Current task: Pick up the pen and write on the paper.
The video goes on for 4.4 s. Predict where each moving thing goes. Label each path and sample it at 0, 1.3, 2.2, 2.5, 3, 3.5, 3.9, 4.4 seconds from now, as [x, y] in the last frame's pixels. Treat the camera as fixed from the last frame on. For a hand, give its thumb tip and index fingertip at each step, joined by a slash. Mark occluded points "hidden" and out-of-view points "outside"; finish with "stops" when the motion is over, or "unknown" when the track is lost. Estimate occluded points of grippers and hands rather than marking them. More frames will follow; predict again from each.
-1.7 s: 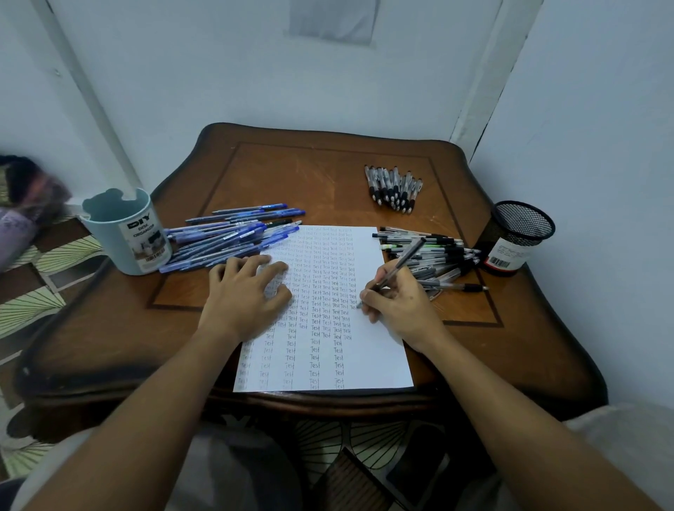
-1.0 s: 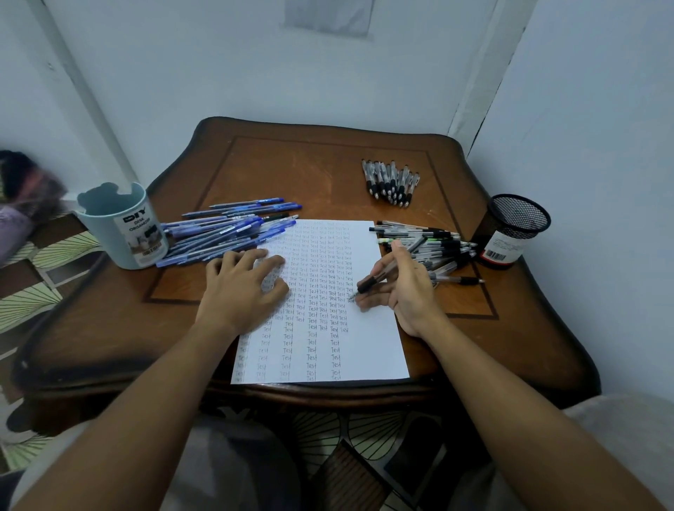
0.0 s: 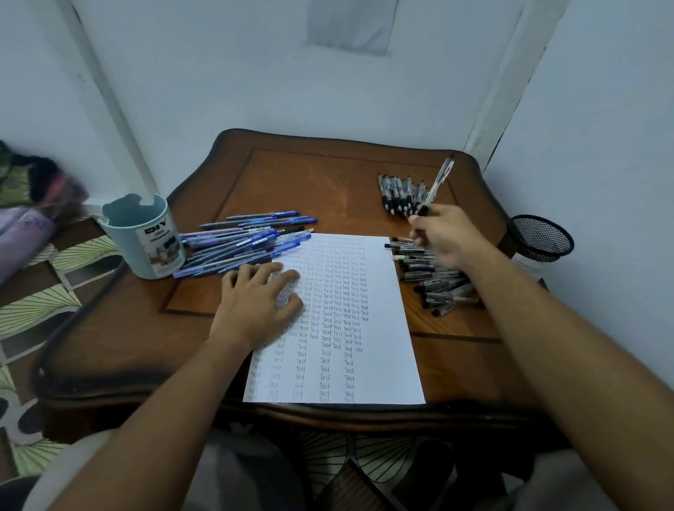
clear pen with black grip: hidden [413, 241] [403, 231] [396, 255] [406, 260] [391, 272] [400, 288] [400, 292]
right hand: [412, 221]/[410, 214] [417, 240]/[410, 239] [398, 230]/[398, 208] [399, 231]/[386, 242] [396, 236]/[405, 216] [374, 281]/[388, 265] [372, 312]/[380, 303] [370, 312]/[379, 306]

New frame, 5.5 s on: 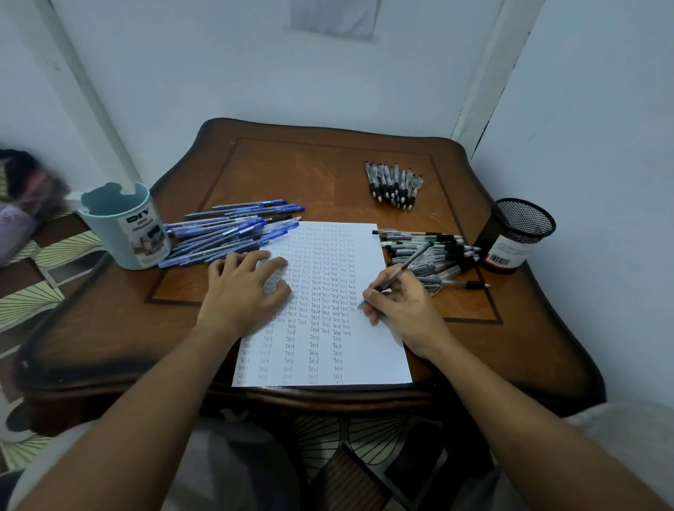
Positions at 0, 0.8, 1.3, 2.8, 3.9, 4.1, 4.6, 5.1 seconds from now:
clear pen with black grip: [396, 274] [391, 273] [395, 269] [413, 190] hidden hidden hidden hidden
clear pen with black grip: hidden hidden hidden hidden [403, 235] [409, 236] [396, 200] [400, 225]
right hand: [366, 293]/[376, 288] [386, 262]/[370, 281] [395, 255]/[370, 282] [406, 193]/[409, 195] [404, 238]/[396, 232] [402, 240]/[395, 236] [392, 202]/[383, 194] [394, 206]/[393, 191]

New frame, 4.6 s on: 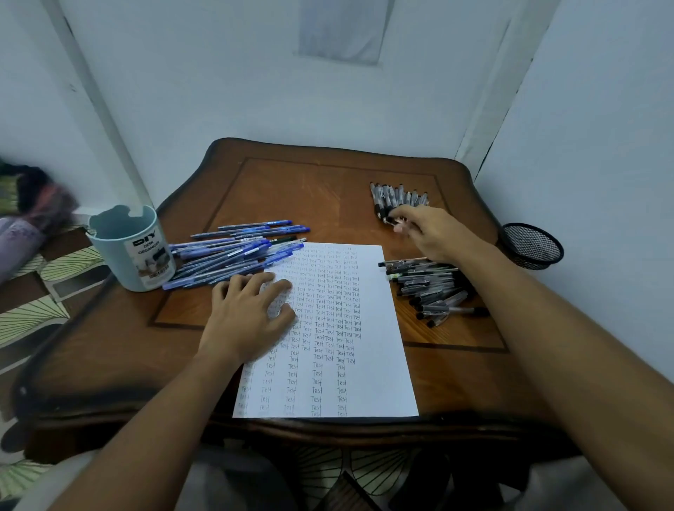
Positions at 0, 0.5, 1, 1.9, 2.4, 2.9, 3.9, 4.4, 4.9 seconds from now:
clear pen with black grip: [402, 222] [407, 249] [392, 287] [393, 305] [393, 304] [395, 304] [397, 301] [400, 299] [425, 191]
right hand: [398, 224]/[389, 216] [401, 229]/[400, 214] [372, 300]/[381, 288] [362, 328]/[376, 315] [364, 328]/[376, 315] [365, 328]/[378, 314] [412, 278]/[381, 306] [408, 279]/[382, 304] [406, 226]/[405, 222]

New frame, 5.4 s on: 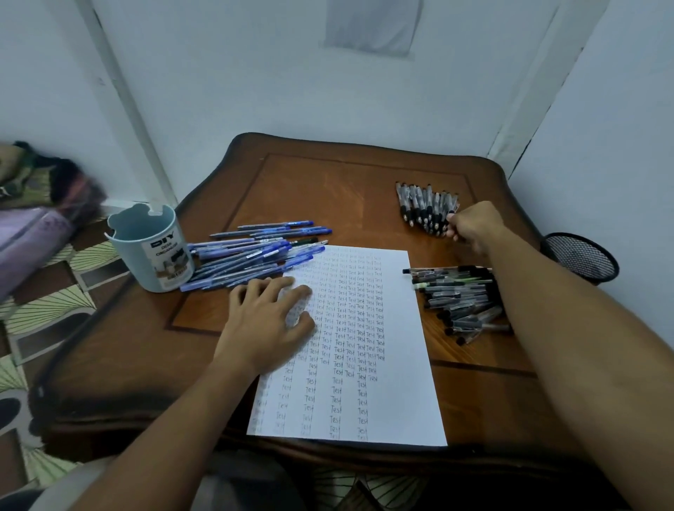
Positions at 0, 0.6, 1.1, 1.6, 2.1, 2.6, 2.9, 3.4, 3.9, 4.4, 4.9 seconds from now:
clear pen with black grip: [431, 271] [431, 271] [435, 268] [452, 230] [430, 266] [419, 325] [427, 329] [423, 332] [425, 330] stops
right hand: [447, 219]/[449, 227] [434, 259]/[423, 256] [441, 269]/[430, 266] [454, 210]/[445, 176] [427, 241]/[414, 249] [390, 342]/[405, 329] [394, 352]/[411, 337] [388, 354]/[406, 338] [391, 351]/[407, 337] stops

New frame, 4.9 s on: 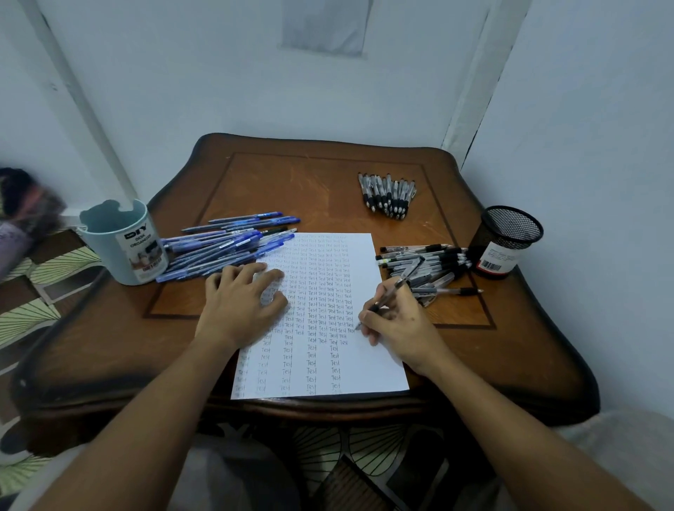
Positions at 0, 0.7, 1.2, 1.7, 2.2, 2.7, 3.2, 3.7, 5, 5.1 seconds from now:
clear pen with black grip: [391, 293] [389, 290] [394, 286] [410, 185] [407, 195] hidden hidden hidden hidden hidden
clear pen with black grip: hidden hidden hidden [406, 248] [406, 248] [406, 248] [410, 246] [393, 207] [388, 297] [388, 298]
right hand: [363, 315]/[376, 302] [398, 267]/[373, 294] [370, 298]/[377, 285] [401, 211]/[403, 214] [398, 193]/[402, 201] [401, 229]/[396, 229] [406, 247]/[400, 247] [393, 209]/[379, 186] [359, 324]/[372, 309] [359, 325]/[370, 311]

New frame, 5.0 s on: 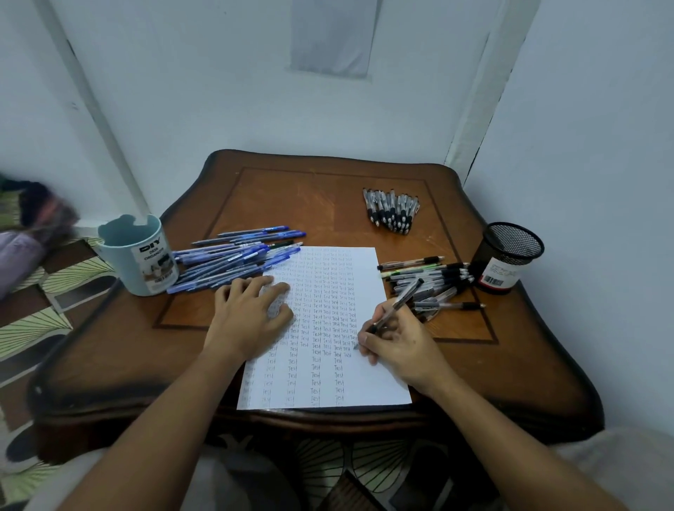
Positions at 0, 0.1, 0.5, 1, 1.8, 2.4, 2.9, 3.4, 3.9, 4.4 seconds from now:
clear pen with black grip: [391, 312] [390, 313] [391, 313] [390, 312] [394, 311] [393, 310] [396, 307] [402, 197] [406, 213] hidden
right hand: [362, 338]/[375, 323] [362, 339]/[373, 325] [362, 338]/[375, 326] [362, 338]/[374, 325] [365, 335]/[378, 323] [404, 286]/[377, 314] [397, 289]/[378, 314] [389, 229]/[386, 228] [401, 212]/[402, 218] [391, 245]/[387, 245]

